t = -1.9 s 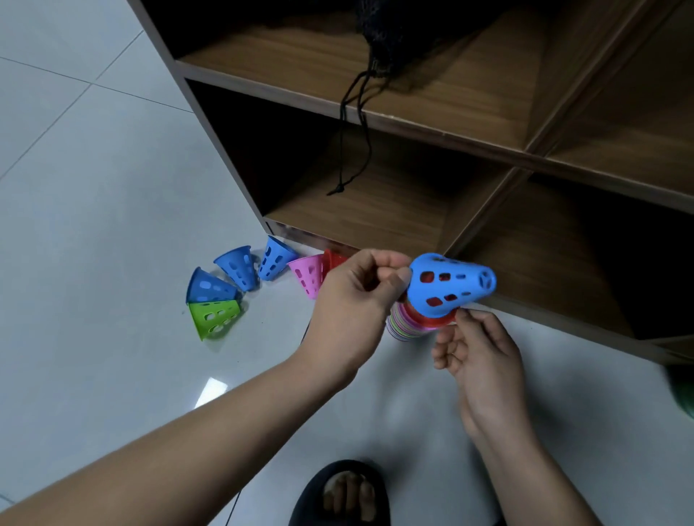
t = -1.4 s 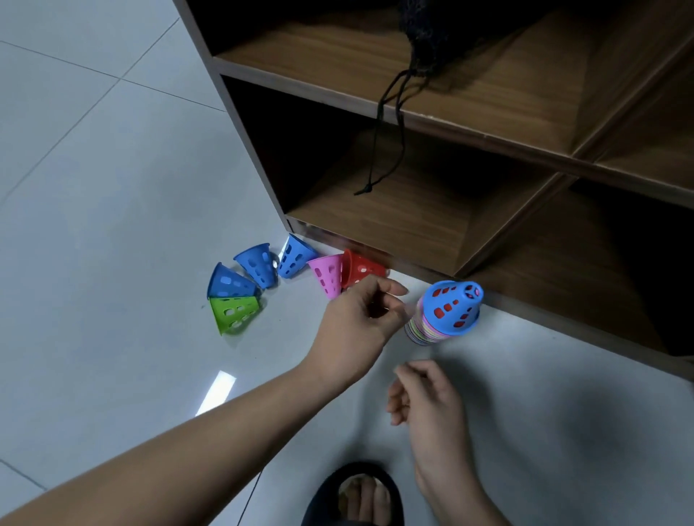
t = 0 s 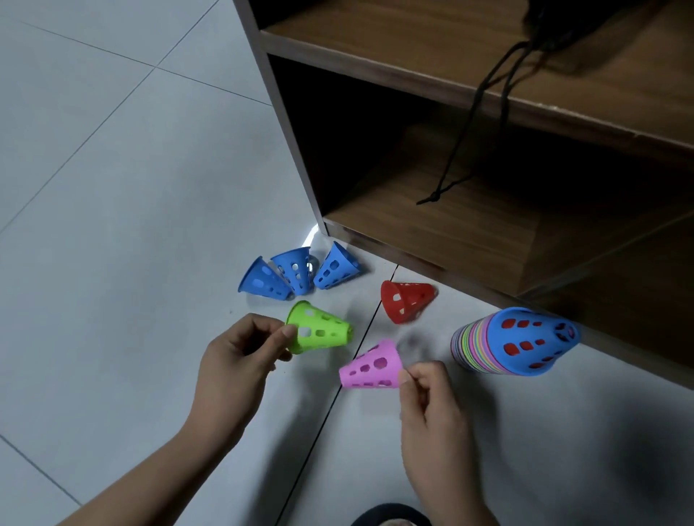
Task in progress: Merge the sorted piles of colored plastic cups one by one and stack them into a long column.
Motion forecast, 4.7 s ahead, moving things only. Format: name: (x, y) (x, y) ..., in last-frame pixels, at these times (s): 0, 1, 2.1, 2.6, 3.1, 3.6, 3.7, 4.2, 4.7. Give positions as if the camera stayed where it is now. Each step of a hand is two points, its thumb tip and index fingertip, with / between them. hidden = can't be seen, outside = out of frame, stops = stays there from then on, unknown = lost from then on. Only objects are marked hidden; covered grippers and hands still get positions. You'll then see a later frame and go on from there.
pink perforated cup: (374, 368) (523, 361) hidden hidden hidden hidden hidden hidden hidden
green perforated cup: (317, 329) (605, 317) (553, 340) (553, 340) (553, 340) (553, 340) (553, 340) (553, 340) hidden
red perforated cup: (406, 299) (406, 299) (406, 299) (391, 282) (373, 292) (414, 306) (460, 312) (556, 336) (520, 360)
blue perforated cup: (264, 281) (264, 281) (264, 281) (264, 281) (273, 280) (327, 290) (355, 295) (499, 322) (558, 325)
left hand: (290, 329)/(290, 339) (499, 296)/(511, 313) (293, 285)/(295, 280) (259, 288)/(240, 275) (254, 284)/(251, 292) (292, 291)/(301, 306) (317, 293)/(321, 312) (441, 310)/(445, 332) (491, 304)/(499, 325)
right hand: (404, 379)/(409, 386) (537, 382)/(533, 383) (387, 319)/(379, 276) (405, 308)/(391, 275) (387, 324)/(379, 310) (455, 329)/(453, 340) (506, 342)/(499, 351) (573, 366)/(561, 369) (522, 388)/(508, 397)

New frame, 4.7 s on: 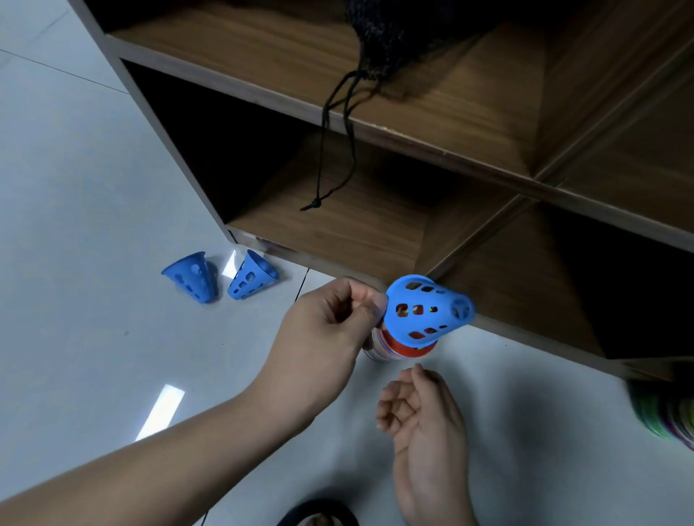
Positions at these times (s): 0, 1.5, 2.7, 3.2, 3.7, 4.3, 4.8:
blue perforated cup: (425, 311) (407, 329) (407, 329) hidden hidden hidden hidden
blue perforated cup: (193, 277) (213, 312) (346, 283) (424, 305) (502, 339) stops
blue perforated cup: (253, 274) (246, 311) (439, 303) (414, 343) hidden hidden hidden
left hand: (374, 298)/(380, 317) (204, 296)/(206, 293) (304, 282)/(302, 262) (394, 294)/(386, 287) (383, 301)/(387, 311) (467, 325)/(466, 332) (576, 339)/(536, 352)
right hand: (413, 370)/(401, 379) (274, 314)/(265, 314) (473, 325)/(477, 323) (444, 341)/(443, 338) (445, 325)/(419, 322) (501, 347)/(473, 357) (651, 401)/(630, 411)

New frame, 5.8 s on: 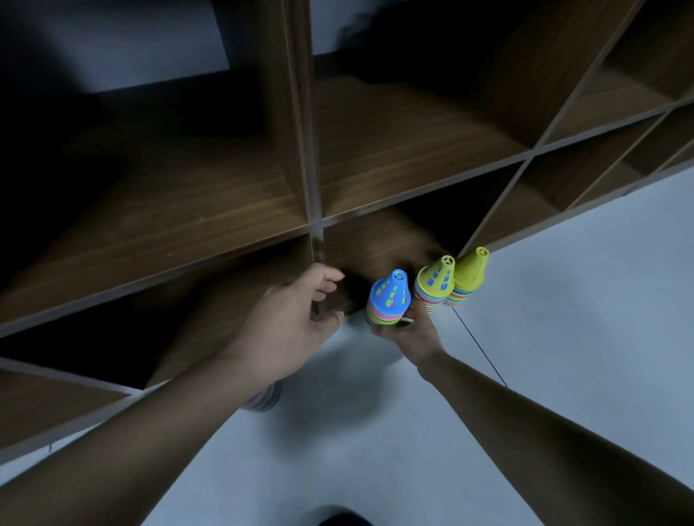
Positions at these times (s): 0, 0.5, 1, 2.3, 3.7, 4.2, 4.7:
cup stack with blue top: (388, 300) (336, 342) (323, 350) (209, 360) (208, 368) stops
cup stack with blue-spotted yellow top: (434, 284) (434, 284) (434, 284) (434, 284) (427, 287) (367, 318) (344, 303)
left hand: (341, 313)/(341, 278) (331, 334)/(335, 314) (314, 327)/(311, 308) (204, 331)/(186, 320) (419, 293)/(439, 248) (366, 320)/(368, 299) (350, 293)/(343, 255)
right hand: (371, 334)/(390, 307) (321, 374)/(341, 341) (314, 384)/(336, 348) (224, 399)/(248, 353) (406, 318)/(419, 300) (363, 344)/(377, 313) (342, 348)/(366, 312)

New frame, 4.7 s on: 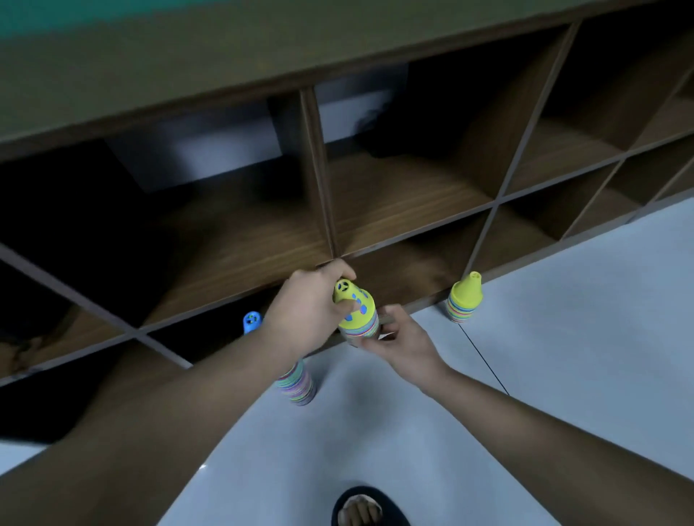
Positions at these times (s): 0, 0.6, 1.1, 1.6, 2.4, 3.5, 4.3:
cup stack with blue-spotted yellow top: (357, 312) (226, 287) (251, 345) (243, 329) stops
cup stack with plain yellow top: (464, 297) (464, 297) (464, 297) (464, 297) (469, 295) (394, 332) (186, 232)
left hand: (356, 302)/(351, 279) (204, 253)/(179, 228) (255, 296)/(244, 272) (421, 308)/(424, 289) (436, 320)/(441, 299) (395, 338)/(395, 311) (131, 212)/(90, 165)
right hand: (355, 341)/(372, 319) (236, 321)/(264, 302) (290, 344)/(299, 338) (428, 327)/(430, 329) (452, 311)/(472, 292) (388, 361)/(397, 326) (199, 311)/(243, 238)

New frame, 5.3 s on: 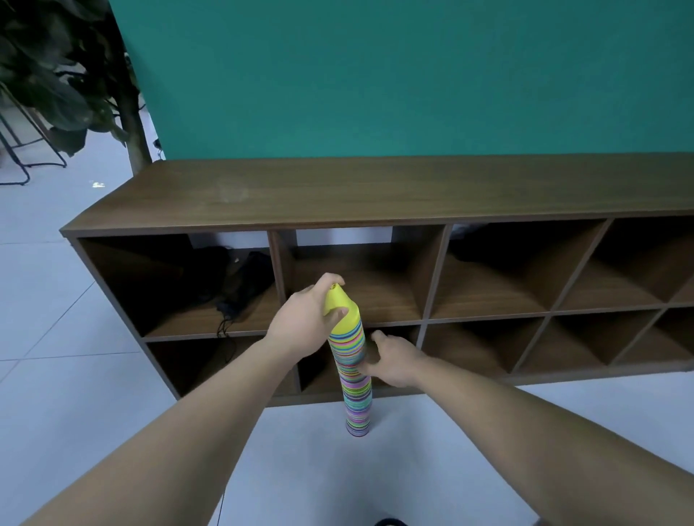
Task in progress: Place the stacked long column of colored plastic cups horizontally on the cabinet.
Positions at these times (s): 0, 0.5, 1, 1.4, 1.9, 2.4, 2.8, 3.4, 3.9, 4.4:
main stack of multicolored cups: (354, 374) (303, 363) (284, 376) (283, 378) (285, 358) (306, 273) (318, 193) (326, 189) (321, 179) (331, 156)
left hand: (345, 309)/(342, 285) (264, 322)/(251, 298) (244, 325)/(228, 300) (241, 318)/(222, 304) (201, 293)/(191, 294) (154, 216)/(150, 222) (158, 150)/(134, 155) (216, 171)/(185, 168) (259, 182)/(229, 158) (278, 157)/(253, 135)
right hand: (356, 367)/(374, 343) (365, 423)/(376, 415) (356, 430)/(362, 421) (363, 441)/(360, 423) (387, 406)/(387, 389) (457, 305)/(462, 280) (483, 198)/(496, 167) (431, 196)/(457, 160) (408, 188)/(419, 157) (412, 147)/(444, 125)

